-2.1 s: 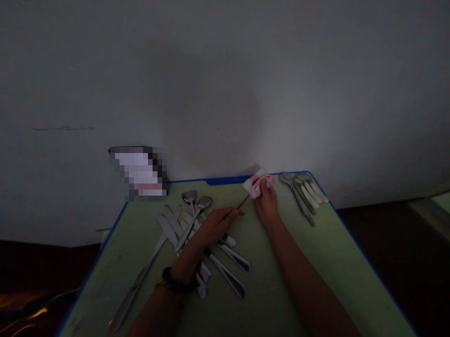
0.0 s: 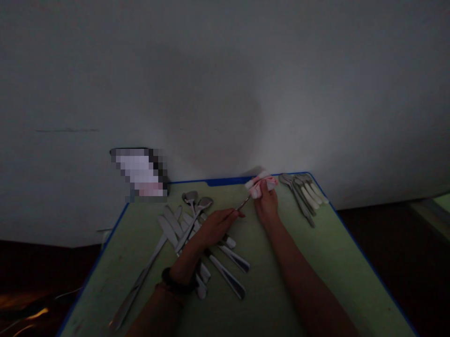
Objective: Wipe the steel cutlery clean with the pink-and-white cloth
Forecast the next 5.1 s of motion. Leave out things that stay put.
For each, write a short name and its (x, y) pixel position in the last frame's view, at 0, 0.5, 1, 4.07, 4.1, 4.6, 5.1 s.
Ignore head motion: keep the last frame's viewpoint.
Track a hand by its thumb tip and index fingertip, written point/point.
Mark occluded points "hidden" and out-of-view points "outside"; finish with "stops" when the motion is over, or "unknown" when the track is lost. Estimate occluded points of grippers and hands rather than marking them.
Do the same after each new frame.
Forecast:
pink-and-white cloth: (261, 183) (250, 190) (262, 185) (234, 207) (234, 208) (246, 224) (265, 226)
round-bowled steel spoon: (243, 204) (239, 204) (243, 203) (239, 215) (239, 216) (240, 217) (244, 214)
left hand: (238, 212)/(243, 217) (237, 210)/(243, 215) (236, 213)/(242, 218) (217, 195)/(218, 198) (217, 195)/(219, 196) (220, 197)/(224, 202) unknown
right hand: (264, 182)/(258, 180) (256, 183)/(245, 187) (266, 183)/(257, 184) (230, 208)/(234, 214) (229, 209)/(234, 215) (242, 226)/(249, 231) (264, 230)/(261, 224)

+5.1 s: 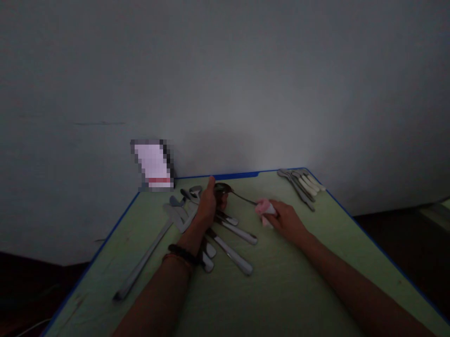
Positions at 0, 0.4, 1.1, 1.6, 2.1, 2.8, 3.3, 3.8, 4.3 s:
pink-and-white cloth: (265, 210) (269, 201) (261, 205) (241, 205) (253, 206) (270, 210) (261, 208) (253, 220) (267, 220)
round-bowled steel spoon: (245, 199) (249, 195) (246, 201) (239, 205) (248, 204) (259, 202) (229, 202) (244, 200) (257, 195)
right hand: (264, 213)/(262, 209) (273, 207)/(267, 194) (261, 211)/(256, 203) (245, 212)/(243, 206) (256, 215)/(251, 209) (269, 216)/(263, 214) (265, 217)/(262, 195) (258, 221)/(252, 203) (271, 207)/(265, 196)

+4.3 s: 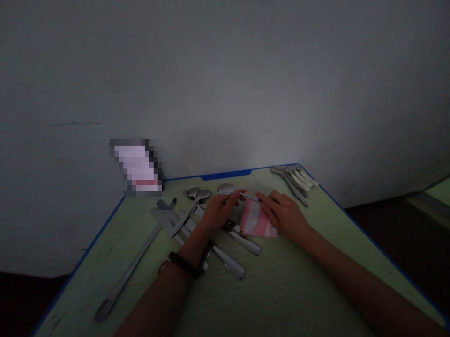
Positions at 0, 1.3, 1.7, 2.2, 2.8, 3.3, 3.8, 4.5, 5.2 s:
pink-and-white cloth: (257, 219) (257, 219) (257, 219) (257, 219) (244, 226) (225, 233) (221, 262) (252, 198) (244, 200)
round-bowled steel spoon: (247, 196) (290, 183) stops
square-bowled steel spoon: (188, 215) (188, 215) (188, 215) (188, 215) (190, 210) (194, 211) (181, 187) (213, 194) (181, 192)
small steel spoon: (195, 197) (195, 197) (195, 197) (195, 197) (199, 197) (202, 197) (177, 185) (211, 188) (189, 190)
large steel table knife: (214, 248) (214, 248) (214, 248) (214, 248) (214, 248) (210, 262) (207, 262) (200, 252) (200, 252)
steel table knife: (235, 236) (235, 236) (235, 236) (235, 236) (235, 236) (213, 242) (199, 232) (208, 246) (208, 246)
steel table knife: (218, 220) (218, 220) (218, 220) (218, 220) (218, 220) (213, 220) (204, 216) stops
left hand: (240, 195)/(245, 204) (247, 204)/(249, 206) (247, 205)/(249, 207) (247, 205)/(248, 207) (212, 202)/(206, 200) (205, 210)/(194, 218) (181, 196)/(178, 202) (212, 197)/(213, 199) (177, 203)/(182, 196)
right hand: (264, 206)/(258, 195) (297, 184)/(296, 179) (296, 186)/(294, 180) (295, 187)/(293, 182) (248, 242)/(238, 220) (222, 240)/(222, 230) (221, 297)/(204, 249) (258, 186)/(256, 194) (246, 190)/(247, 197)

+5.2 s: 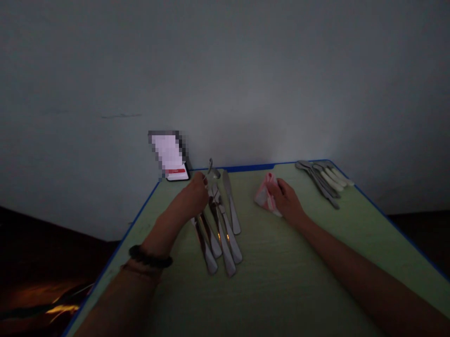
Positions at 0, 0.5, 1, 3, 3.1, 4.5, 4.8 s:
pink-and-white cloth: (267, 194) (273, 190) (276, 187) (268, 188) (264, 186) (265, 185) (268, 184)
square-bowled steel spoon: (205, 181) (223, 187) (239, 194) (254, 194) (252, 195) (254, 199) (257, 199)
small steel spoon: (213, 180) (212, 185) (211, 190) stops
left hand: (202, 191)/(207, 184) (228, 190)/(233, 183) (245, 194)/(248, 192) (251, 204)/(249, 216) (251, 205)/(251, 215) (249, 213)/(254, 210) (250, 212)/(254, 212)
right hand: (269, 184)/(270, 191) (282, 177)/(277, 180) (286, 178)/(286, 176) (281, 177)/(269, 181) (277, 181)/(268, 186) (272, 183)/(269, 182) (274, 183)/(271, 182)

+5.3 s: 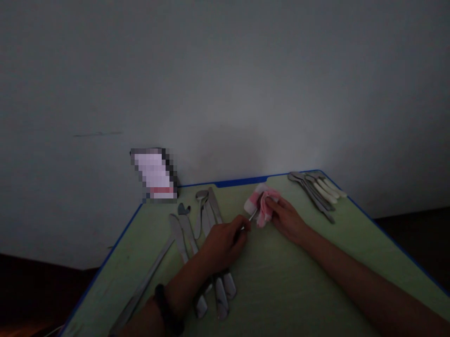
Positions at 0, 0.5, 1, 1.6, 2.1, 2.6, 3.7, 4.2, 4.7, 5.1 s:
pink-and-white cloth: (262, 204) (261, 208) (260, 211) (269, 197) (263, 202) (266, 203) (267, 200) (264, 207) stops
square-bowled steel spoon: (252, 216) (251, 218) (249, 218) (255, 211) (252, 214) (254, 217) (258, 218) (259, 228) stops
left hand: (244, 233)/(249, 232) (244, 231)/(248, 230) (246, 233)/(249, 232) (246, 231)/(251, 221) (246, 228)/(249, 214) (246, 234)/(253, 218) (253, 235)/(244, 246) stops
right hand: (268, 200)/(265, 199) (264, 208)/(262, 201) (261, 212)/(257, 203) (277, 189)/(272, 191) (270, 196)/(266, 195) (266, 204)/(266, 195) (278, 189)/(270, 191) (266, 202)/(262, 200) stops

